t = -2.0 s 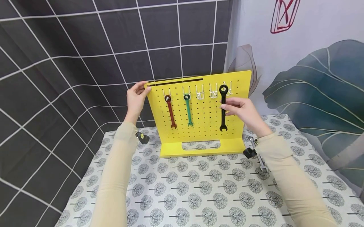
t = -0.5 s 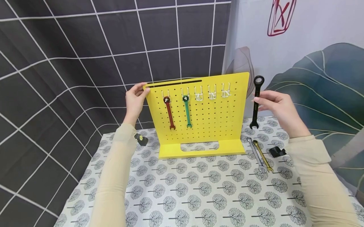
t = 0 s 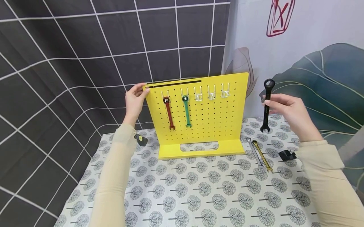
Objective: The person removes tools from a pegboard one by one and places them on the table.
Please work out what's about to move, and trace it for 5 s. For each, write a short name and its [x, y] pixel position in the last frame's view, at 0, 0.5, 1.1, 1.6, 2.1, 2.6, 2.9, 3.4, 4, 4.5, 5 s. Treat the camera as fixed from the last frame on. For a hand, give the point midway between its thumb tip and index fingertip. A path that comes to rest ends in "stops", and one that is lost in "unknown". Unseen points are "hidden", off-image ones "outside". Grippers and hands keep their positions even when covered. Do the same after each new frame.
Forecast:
black wrench: [267, 107] [274, 109] [274, 119] [275, 126] [273, 131] [270, 134] [269, 135] [268, 138] [268, 141] [268, 143] [268, 145]
right hand: [269, 100] [276, 102] [276, 111] [276, 118] [274, 122] [271, 125] [270, 126] [269, 128] [268, 132] [268, 133] [268, 135]

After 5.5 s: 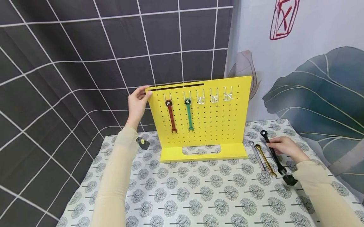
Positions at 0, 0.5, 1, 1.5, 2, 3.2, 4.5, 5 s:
right hand: [272, 143] [273, 146] [272, 148] [272, 148] [273, 152] [272, 148] [242, 129] [227, 127]

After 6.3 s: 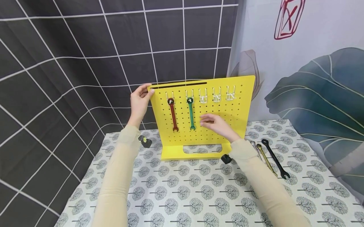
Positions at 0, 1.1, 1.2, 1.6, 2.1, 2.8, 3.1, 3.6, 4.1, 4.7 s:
green wrench: [192, 114] [191, 114] [192, 115] [192, 116] [191, 116] [192, 116] [192, 115] [191, 112] [195, 110] [217, 103]
right hand: [203, 121] [194, 114] [194, 114] [194, 115] [193, 114] [193, 114] [193, 113] [192, 110] [197, 108] [219, 101]

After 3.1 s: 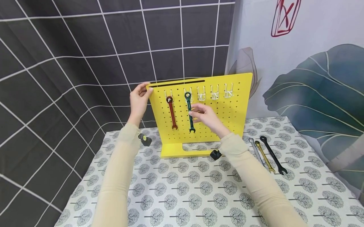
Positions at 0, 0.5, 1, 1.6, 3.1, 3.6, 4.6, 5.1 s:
green wrench: [190, 113] [189, 110] [193, 108] [214, 100] [278, 95] [284, 104] [286, 125] [285, 135]
right hand: [191, 111] [190, 107] [195, 106] [216, 99] [280, 92] [287, 100] [287, 121] [287, 130]

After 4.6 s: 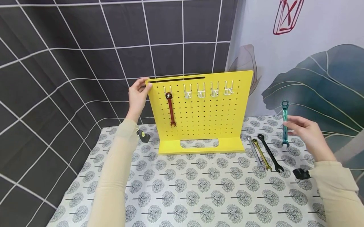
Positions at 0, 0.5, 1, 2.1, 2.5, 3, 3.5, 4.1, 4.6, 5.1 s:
green wrench: [285, 124] [283, 134] [282, 141] [281, 149] [280, 151] [280, 153] stops
right hand: [286, 120] [286, 129] [284, 136] [285, 143] [284, 146] [283, 148] stops

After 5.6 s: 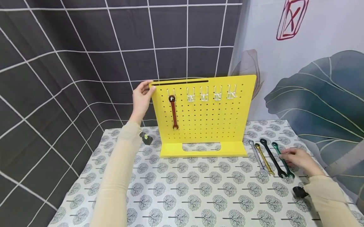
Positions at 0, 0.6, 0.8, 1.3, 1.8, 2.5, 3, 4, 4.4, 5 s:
right hand: [285, 154] [273, 142] [266, 140] [249, 138] [229, 137] [209, 130] [196, 122] [179, 109] [177, 108] [171, 115]

